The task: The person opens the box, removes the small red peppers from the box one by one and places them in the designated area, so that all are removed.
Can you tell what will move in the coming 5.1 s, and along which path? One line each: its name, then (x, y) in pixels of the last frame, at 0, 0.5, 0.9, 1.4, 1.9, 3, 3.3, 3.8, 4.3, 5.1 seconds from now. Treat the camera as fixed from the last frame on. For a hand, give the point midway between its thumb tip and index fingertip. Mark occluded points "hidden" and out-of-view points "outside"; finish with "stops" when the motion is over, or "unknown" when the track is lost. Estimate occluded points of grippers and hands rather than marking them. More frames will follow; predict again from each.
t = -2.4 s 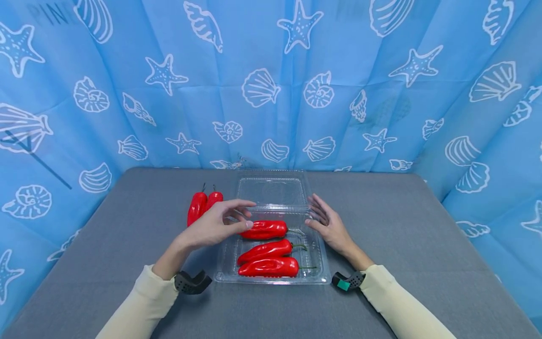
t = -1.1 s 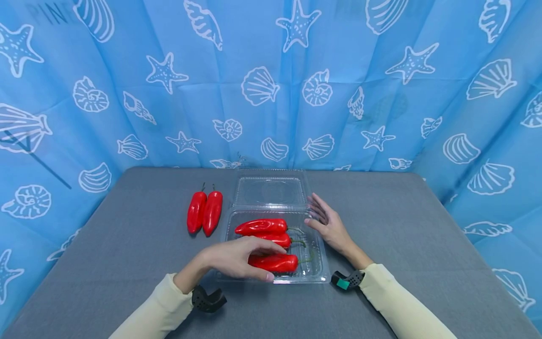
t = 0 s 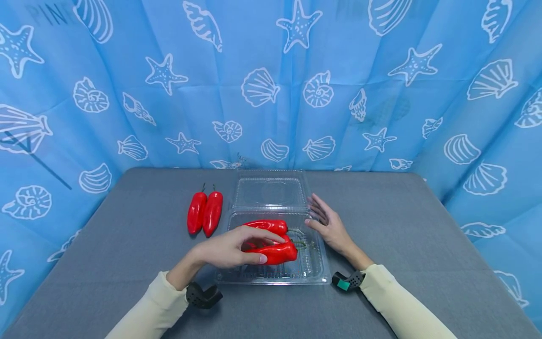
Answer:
red pepper: (274, 253) (243, 219) (215, 194) (182, 192) (176, 205) (173, 209) (176, 210) stops
left hand: (279, 252) (250, 215) (221, 193) (188, 185) (181, 196) (179, 202) (183, 202) (186, 202) (182, 196) (246, 205)

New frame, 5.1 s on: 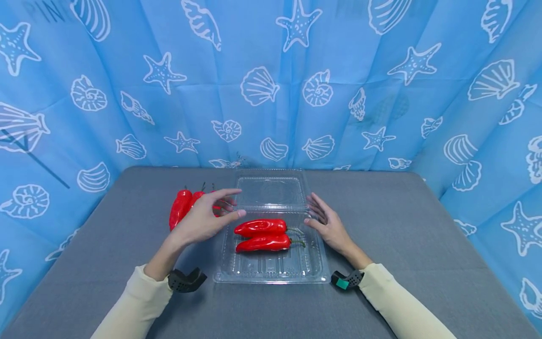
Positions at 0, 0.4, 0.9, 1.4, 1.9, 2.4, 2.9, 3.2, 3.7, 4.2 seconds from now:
red pepper: (266, 244) (266, 244) (269, 245) (272, 258) (272, 250) (264, 224) (222, 192) (191, 181) (164, 201) (166, 209)
left hand: (246, 205) (278, 233) (284, 246) (286, 259) (287, 250) (278, 221) (235, 186) (201, 175) (173, 185) (175, 192)

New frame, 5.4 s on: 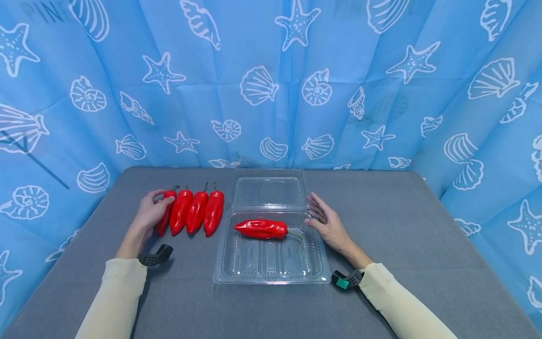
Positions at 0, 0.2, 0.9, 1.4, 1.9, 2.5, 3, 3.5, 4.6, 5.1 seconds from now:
red pepper: (262, 229) (262, 229) (262, 229) (262, 229) (262, 229) (262, 229) (264, 232) (265, 246) (267, 231) (249, 210)
left hand: (172, 194) (173, 194) (186, 177) (227, 187) (262, 212) (282, 232) (282, 233) (282, 245) (283, 229) (262, 207)

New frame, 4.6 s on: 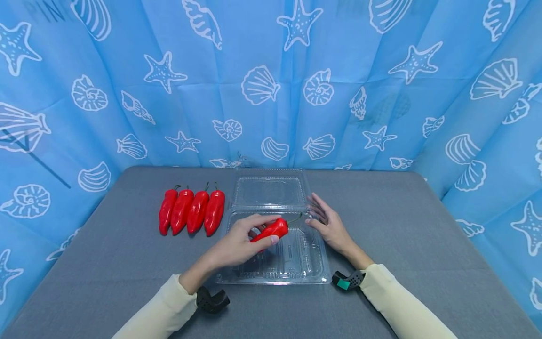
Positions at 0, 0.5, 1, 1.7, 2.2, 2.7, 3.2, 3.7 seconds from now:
red pepper: (269, 232) (252, 211) (200, 182) (153, 198) (152, 209) (153, 210) (153, 211) hidden
left hand: (284, 230) (263, 207) (209, 175) (160, 185) (159, 196) stops

